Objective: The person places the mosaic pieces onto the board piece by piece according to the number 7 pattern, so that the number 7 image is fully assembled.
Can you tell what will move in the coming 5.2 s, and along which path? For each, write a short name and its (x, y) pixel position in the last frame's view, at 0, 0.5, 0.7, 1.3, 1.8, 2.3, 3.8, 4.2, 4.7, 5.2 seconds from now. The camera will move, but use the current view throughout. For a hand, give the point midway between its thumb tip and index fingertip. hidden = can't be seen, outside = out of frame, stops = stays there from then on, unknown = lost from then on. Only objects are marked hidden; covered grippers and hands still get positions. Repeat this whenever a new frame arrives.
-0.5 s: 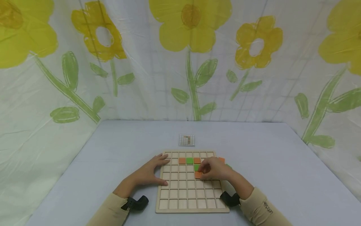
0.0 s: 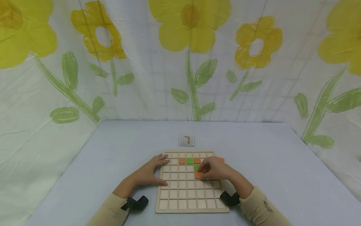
green square mosaic tile: hidden hidden hidden (227, 168) (227, 168) (226, 168) (199, 177) (198, 180) (199, 182) (200, 183)
right hand: (197, 176) (211, 165) (216, 165) (226, 169) (226, 170) (226, 170) (198, 178) (197, 182) stops

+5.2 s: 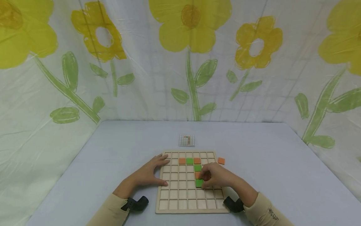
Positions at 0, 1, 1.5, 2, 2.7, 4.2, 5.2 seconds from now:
orange square mosaic tile: (221, 161) (221, 161) (221, 161) (221, 161) (221, 161) (208, 172) (200, 192)
right hand: (198, 184) (200, 183) (213, 162) (221, 161) (221, 163) (207, 174) (199, 194)

